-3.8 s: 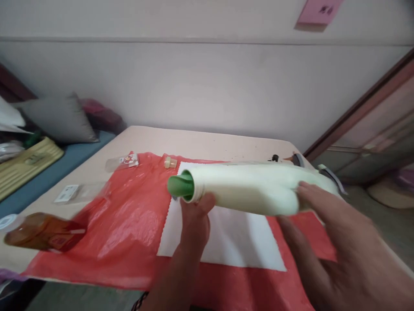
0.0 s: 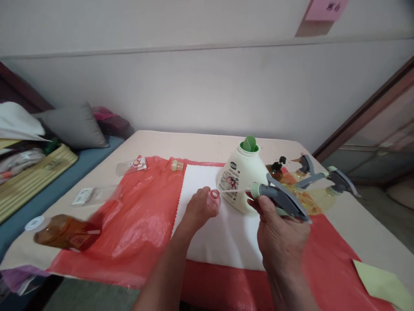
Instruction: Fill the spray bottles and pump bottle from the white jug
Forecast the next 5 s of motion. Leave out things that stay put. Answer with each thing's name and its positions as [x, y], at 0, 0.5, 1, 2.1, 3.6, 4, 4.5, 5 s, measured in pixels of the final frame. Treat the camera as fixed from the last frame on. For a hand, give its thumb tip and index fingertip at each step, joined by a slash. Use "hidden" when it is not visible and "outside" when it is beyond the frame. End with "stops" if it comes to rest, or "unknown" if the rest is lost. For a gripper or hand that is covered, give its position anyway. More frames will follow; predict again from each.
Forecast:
pink round spray bottle: [213, 203] [227, 207] [235, 211] [237, 231] [238, 221] [234, 216] [232, 214] [244, 258]
grey and green trigger spray head: [279, 199] [248, 197] [254, 198] [247, 202] [247, 189] [246, 186] [228, 177] [256, 212]
left hand: [216, 206]/[215, 199] [232, 220]/[228, 200] [233, 221]/[231, 203] [247, 238]/[245, 211] [243, 229]/[240, 206] [244, 220]/[237, 199] [242, 217]/[233, 195] [251, 279]/[254, 244]
right hand: [259, 194]/[261, 191] [234, 199]/[236, 192] [240, 201]/[240, 193] [244, 205]/[251, 179] [244, 198]/[259, 179] [248, 196]/[265, 179] [274, 193]/[269, 186] [268, 228]/[246, 195]

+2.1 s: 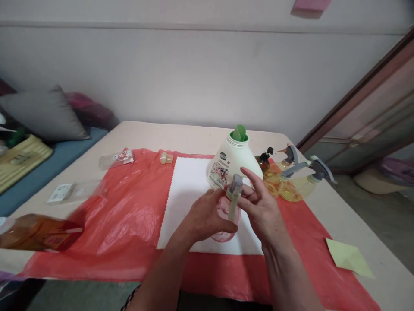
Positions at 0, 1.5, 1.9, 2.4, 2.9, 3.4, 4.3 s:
pink round spray bottle: [225, 220] [226, 210] [223, 206] [220, 204] [232, 246] [224, 218] [231, 231]
grey and green trigger spray head: [235, 192] [236, 179] [235, 176] [217, 168] [243, 200] [229, 179] [230, 189]
left hand: [235, 227]/[233, 200] [231, 218]/[228, 197] [232, 210]/[226, 190] [230, 207]/[222, 186] [237, 265]/[241, 231] [237, 215]/[232, 190] [238, 228]/[239, 204]
right hand: [233, 195]/[239, 169] [232, 188]/[247, 169] [236, 186]/[253, 169] [261, 182]/[257, 175] [255, 216]/[234, 184] [230, 196]/[235, 191] [234, 203]/[240, 168]

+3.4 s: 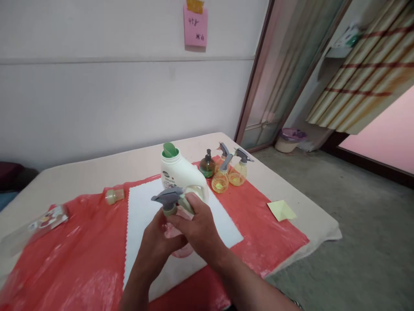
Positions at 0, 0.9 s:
pink round spray bottle: [179, 239] [189, 249]
grey and green trigger spray head: [170, 199] [174, 209]
left hand: [187, 231]/[181, 206] [191, 243]/[190, 217]
right hand: [171, 218]/[175, 210] [173, 225]/[176, 184]

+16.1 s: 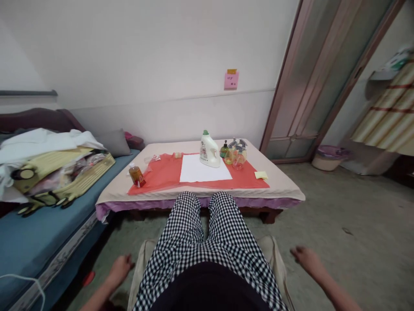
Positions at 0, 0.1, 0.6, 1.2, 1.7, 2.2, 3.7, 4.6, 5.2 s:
right hand: [285, 243]/[289, 245] [276, 232]/[281, 236] [256, 234]/[262, 236] [256, 233]/[262, 235] [256, 232]/[262, 236] [257, 231]/[261, 236] [259, 230]/[261, 237] [250, 217]/[255, 222] [229, 166]/[242, 146]

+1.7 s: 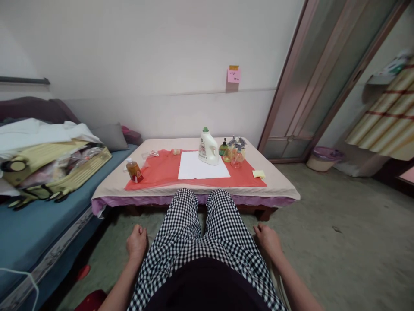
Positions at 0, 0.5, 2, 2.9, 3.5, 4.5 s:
left hand: [143, 229]/[141, 235] [143, 229]/[142, 235] [143, 229]/[142, 235] [154, 211]/[151, 215] [196, 166]/[185, 148] [195, 177]/[189, 167]
right hand: [252, 228]/[258, 232] [253, 227]/[257, 232] [256, 227]/[257, 233] [247, 214]/[252, 219] [230, 163]/[243, 143] [229, 170]/[231, 156]

